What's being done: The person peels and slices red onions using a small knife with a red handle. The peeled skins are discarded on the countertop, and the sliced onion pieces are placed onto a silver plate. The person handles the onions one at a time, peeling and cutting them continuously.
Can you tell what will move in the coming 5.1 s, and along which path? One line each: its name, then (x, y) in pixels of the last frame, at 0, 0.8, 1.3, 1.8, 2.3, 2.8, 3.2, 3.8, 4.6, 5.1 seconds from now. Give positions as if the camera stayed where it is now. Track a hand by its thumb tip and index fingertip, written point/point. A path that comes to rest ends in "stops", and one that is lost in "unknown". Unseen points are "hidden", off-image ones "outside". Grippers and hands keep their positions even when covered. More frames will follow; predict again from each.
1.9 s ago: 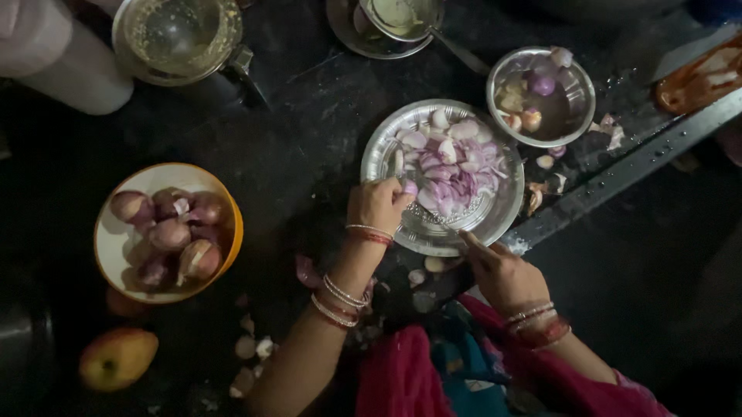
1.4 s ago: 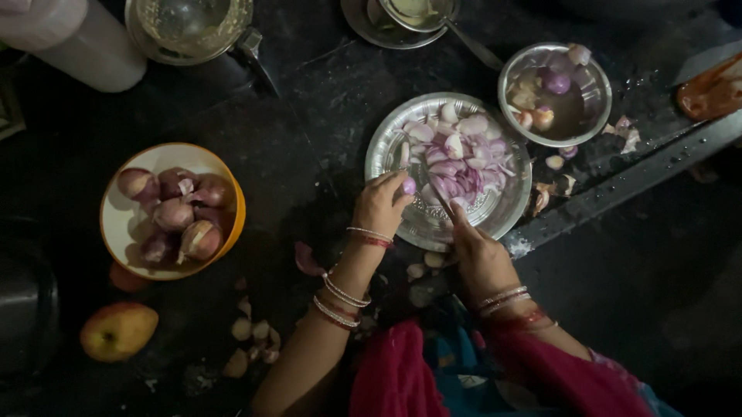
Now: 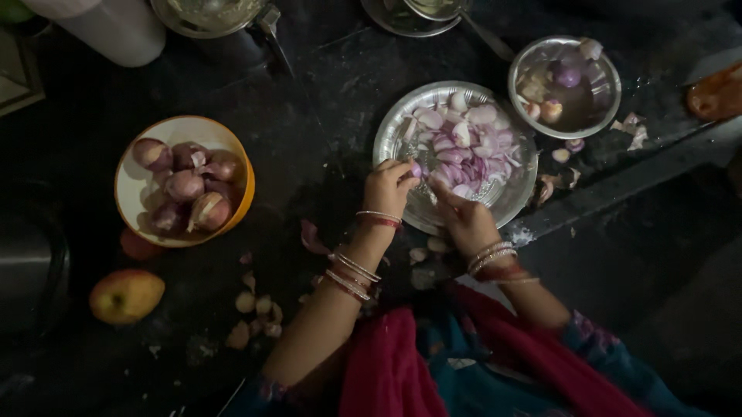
small knife with red handle: (432, 185) (435, 190) (430, 182) (443, 197) (430, 185) (429, 191) (441, 201) (429, 190) (455, 205) (524, 147)
left hand: (418, 181)/(413, 163) (418, 182)/(412, 162) (412, 182)/(417, 164) (424, 187)/(418, 169) (415, 183)/(418, 165) (414, 186)/(417, 166) (419, 188)/(418, 170) (414, 187)/(418, 169) (414, 179)/(413, 164) (412, 131)/(414, 119)
right hand: (441, 206)/(435, 181) (447, 224)/(442, 196) (436, 201)/(428, 175) (462, 244)/(455, 207) (442, 219)/(437, 190) (439, 216)/(433, 188) (457, 240)/(451, 204) (435, 214)/(431, 184) (467, 256)/(465, 209) (505, 166)/(508, 143)

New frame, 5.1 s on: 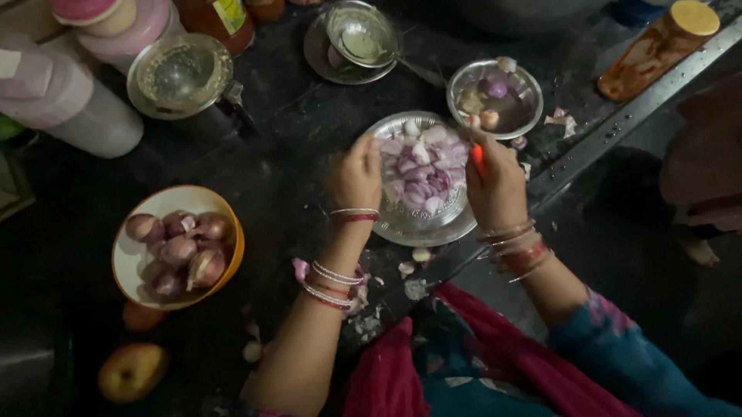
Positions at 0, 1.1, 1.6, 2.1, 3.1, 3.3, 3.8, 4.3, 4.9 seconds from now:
small knife with red handle: (475, 148) (601, 97) (639, 96) (599, 92) (573, 98) (573, 99) (573, 96) stops
small red onion with pale tip: (489, 119) (489, 119) (506, 106) (525, 91) (528, 113) (527, 112) (528, 116) (533, 110) (529, 126)
left hand: (382, 154)/(381, 144) (479, 111)/(467, 96) (496, 110)/(495, 106) (547, 95)/(529, 82) (543, 120)/(531, 94) (543, 117)/(531, 95) (533, 117)/(523, 103) (531, 116)/(524, 105) (533, 116)/(528, 110)
right hand: (464, 167)/(462, 148) (589, 120)/(581, 107) (617, 119)/(620, 99) (579, 113)/(571, 103) (555, 116)/(554, 102) (551, 118)/(551, 105) (550, 121)/(547, 107) (557, 116)/(559, 100) (552, 117)/(546, 116)

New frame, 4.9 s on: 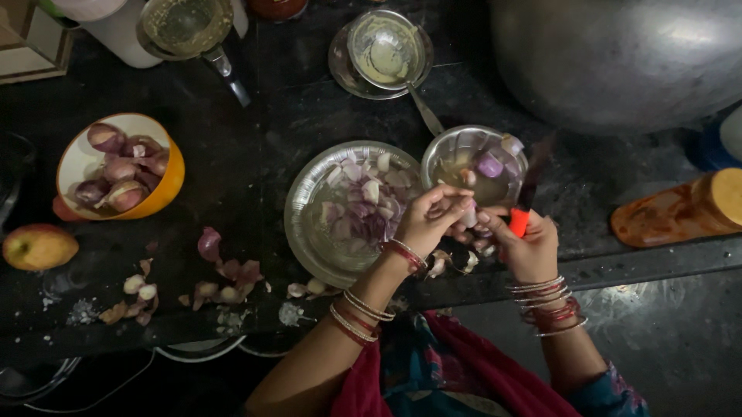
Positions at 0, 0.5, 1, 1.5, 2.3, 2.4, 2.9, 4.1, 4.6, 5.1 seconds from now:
left hand: (467, 205)/(473, 196) (462, 210)/(475, 197) (472, 224)/(473, 196) (469, 217)/(464, 201) (463, 222)/(459, 207) (460, 219)/(455, 205) (467, 221)/(458, 207) (469, 214)/(474, 203) (472, 216)/(476, 208) (475, 221)/(473, 209)
right hand: (486, 216)/(484, 211) (488, 220)/(489, 197) (493, 208)/(495, 201) (479, 213)/(483, 205) (489, 207)/(484, 204) (485, 209)/(482, 205) (487, 208)/(477, 212) (497, 208)/(497, 206) (496, 211)/(499, 207) (494, 207)/(493, 205)

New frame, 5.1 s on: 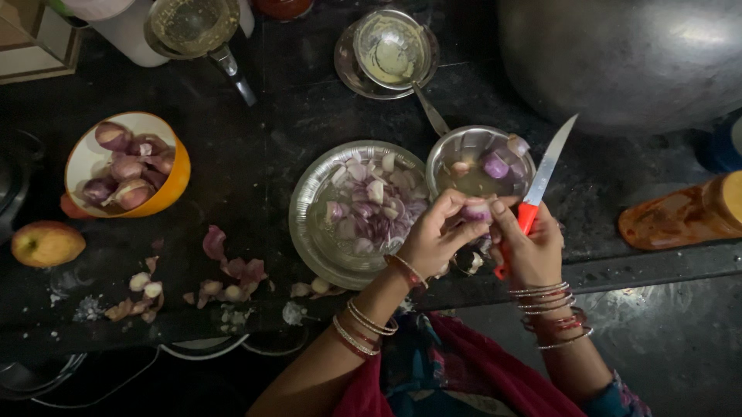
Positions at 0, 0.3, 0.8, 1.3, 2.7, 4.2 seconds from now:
small knife with red handle: (532, 199) (532, 201) (539, 206) (536, 215) (553, 185) (332, 186)
small red onion with pale tip: (475, 211) (478, 211) (484, 209) (471, 210) hidden (317, 260)
left hand: (479, 221)/(477, 208) (481, 220)/(475, 212) (492, 221)/(481, 211) (457, 203)/(469, 192) (489, 144)/(481, 144) (316, 264)/(324, 249)
right hand: (499, 207)/(498, 204) (504, 206)/(497, 203) (507, 204)/(506, 207) (515, 222)/(531, 233) (530, 187)/(528, 180) (313, 198)/(306, 184)

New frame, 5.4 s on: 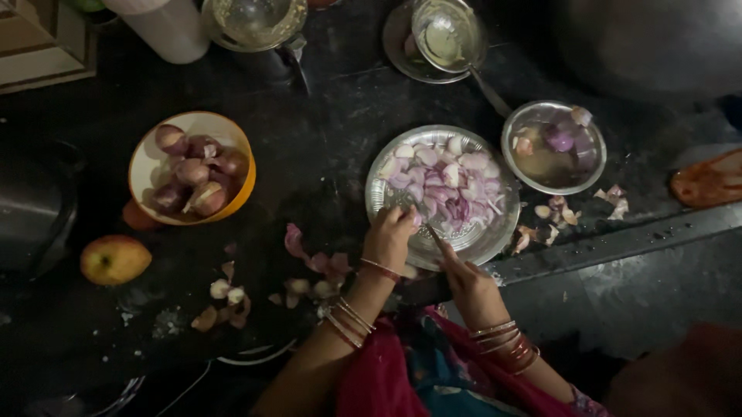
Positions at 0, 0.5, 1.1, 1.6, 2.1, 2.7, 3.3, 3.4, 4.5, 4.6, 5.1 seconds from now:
small knife with red handle: (436, 237) (428, 228) (423, 238) (424, 246) (419, 227) (430, 241) (421, 234) (417, 228) (414, 238) (412, 233) (412, 221)
right hand: (446, 269)/(444, 239) (433, 253)/(429, 234) (422, 263)/(423, 232) (427, 283)/(427, 254) (420, 253)/(420, 227) (437, 282)/(437, 249) (424, 272)/(425, 240) (424, 274)/(425, 241) (421, 281)/(423, 252) (415, 275)/(417, 241) (415, 252)/(415, 225)

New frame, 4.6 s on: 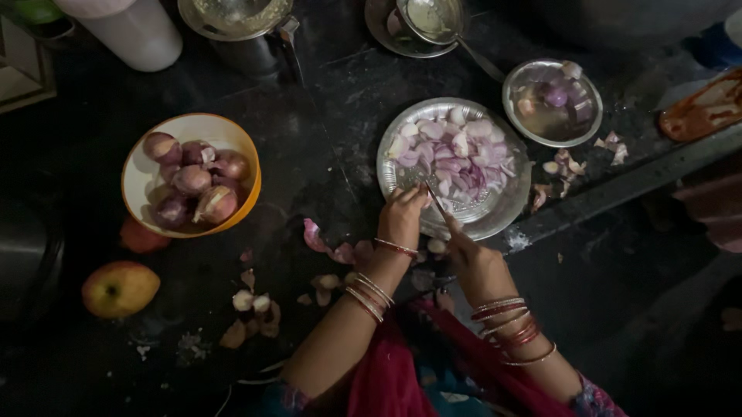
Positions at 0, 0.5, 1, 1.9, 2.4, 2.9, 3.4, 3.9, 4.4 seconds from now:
small knife with red handle: (441, 210) (435, 199) (447, 224) (444, 223) (438, 209) (442, 220) (437, 209) (443, 221) (438, 209)
right hand: (451, 251)/(447, 217) (444, 229)/(439, 202) (462, 260)/(458, 238) (461, 261)/(455, 231) (448, 241)/(443, 212) (460, 262)/(455, 231) (448, 238)/(437, 206) (458, 257)/(452, 232) (445, 238)/(438, 208)

